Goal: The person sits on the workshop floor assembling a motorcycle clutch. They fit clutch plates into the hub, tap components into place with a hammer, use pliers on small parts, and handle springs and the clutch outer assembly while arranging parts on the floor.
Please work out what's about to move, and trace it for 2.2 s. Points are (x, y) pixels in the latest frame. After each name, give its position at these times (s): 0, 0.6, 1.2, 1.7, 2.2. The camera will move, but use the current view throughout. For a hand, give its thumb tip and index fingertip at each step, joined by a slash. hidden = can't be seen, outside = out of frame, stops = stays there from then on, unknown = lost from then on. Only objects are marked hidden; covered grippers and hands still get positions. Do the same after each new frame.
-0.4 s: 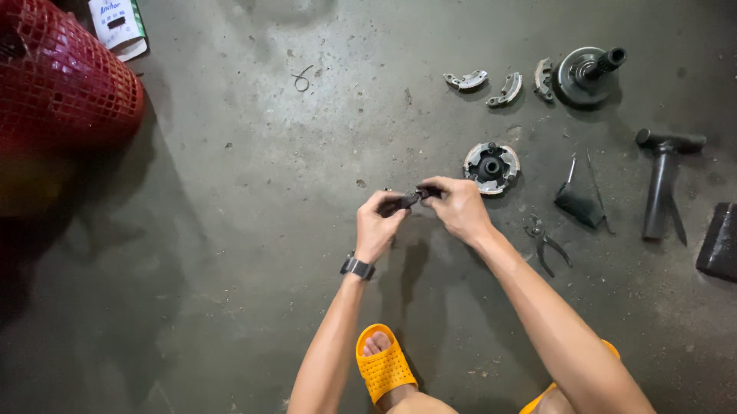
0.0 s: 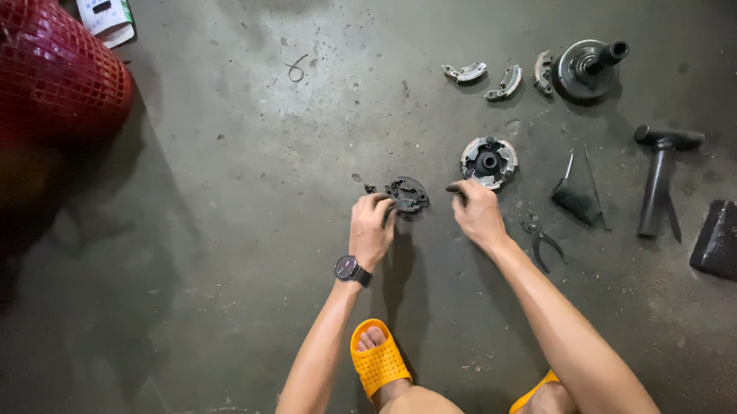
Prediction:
single dark clutch shoe: (373, 192) (356, 182) (355, 170) stops
left hand: (397, 216)/(394, 202) (359, 196)/(345, 191) (394, 199)/(393, 186) stops
right hand: (456, 196)/(450, 186) (419, 192)/(433, 180) (417, 193)/(421, 186) stops

